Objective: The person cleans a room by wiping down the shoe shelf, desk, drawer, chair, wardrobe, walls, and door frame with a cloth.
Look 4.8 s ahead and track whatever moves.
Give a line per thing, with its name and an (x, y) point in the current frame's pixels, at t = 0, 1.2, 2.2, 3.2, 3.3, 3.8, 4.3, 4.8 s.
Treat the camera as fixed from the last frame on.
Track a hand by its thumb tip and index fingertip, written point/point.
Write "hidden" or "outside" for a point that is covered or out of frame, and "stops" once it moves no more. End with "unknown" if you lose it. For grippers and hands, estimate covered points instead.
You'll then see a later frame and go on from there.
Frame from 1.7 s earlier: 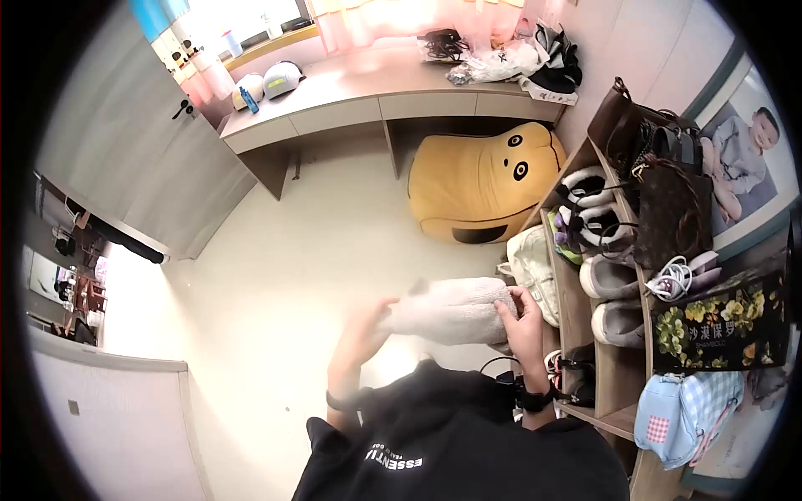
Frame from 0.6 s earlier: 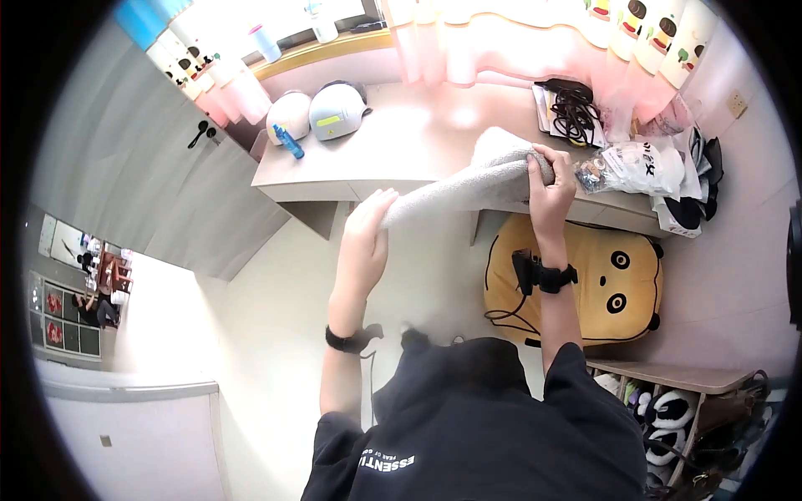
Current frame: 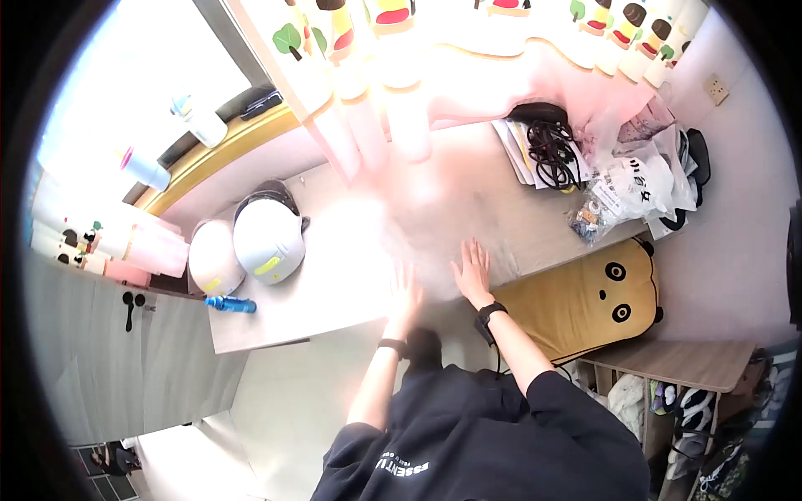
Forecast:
light gray cloth: (447, 244) (429, 215) (440, 279) (466, 348) (459, 346) (429, 279) (423, 262) (426, 216)
left hand: (425, 290)/(412, 266) (414, 220)/(403, 204) (406, 323)/(407, 307) (423, 346)/(419, 345) (418, 338)/(413, 335) (418, 293)/(406, 270) (412, 269)/(400, 248) (410, 218)/(402, 198)
right hand: (453, 265)/(466, 241) (441, 206)/(453, 189) (468, 296)/(462, 283) (497, 326)/(497, 320) (495, 316)/(496, 312) (438, 278)/(440, 255) (431, 254)/(433, 231) (428, 213)/(434, 194)

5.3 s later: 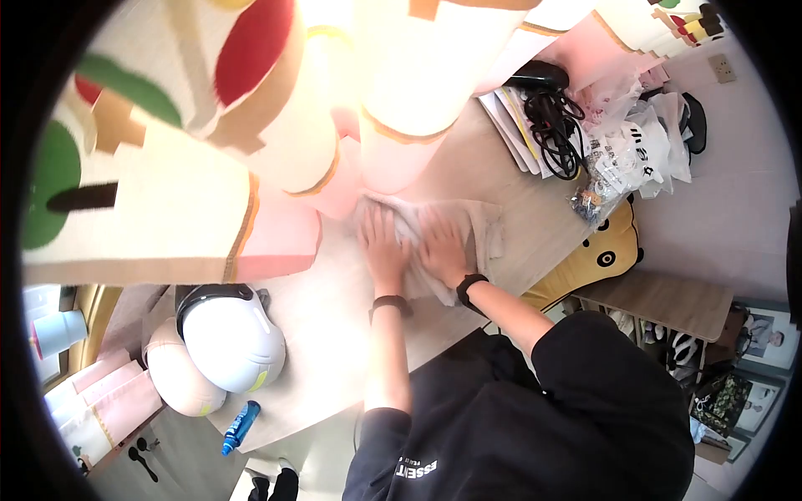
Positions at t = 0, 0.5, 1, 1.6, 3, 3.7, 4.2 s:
light gray cloth: (420, 242) (415, 268) (457, 341) (458, 344) (412, 210) (429, 291) (486, 352)
left hand: (401, 236)/(388, 210) (398, 271)/(381, 252) (438, 351)/(419, 338) (443, 366)/(426, 346) (391, 174)/(379, 163) (433, 314)/(414, 301) (479, 382)/(474, 376)
right hand: (423, 242)/(423, 214) (420, 248)/(420, 223) (459, 337)/(458, 317) (477, 355)/(467, 325) (389, 179)/(386, 165) (427, 284)/(404, 254) (479, 359)/(465, 357)

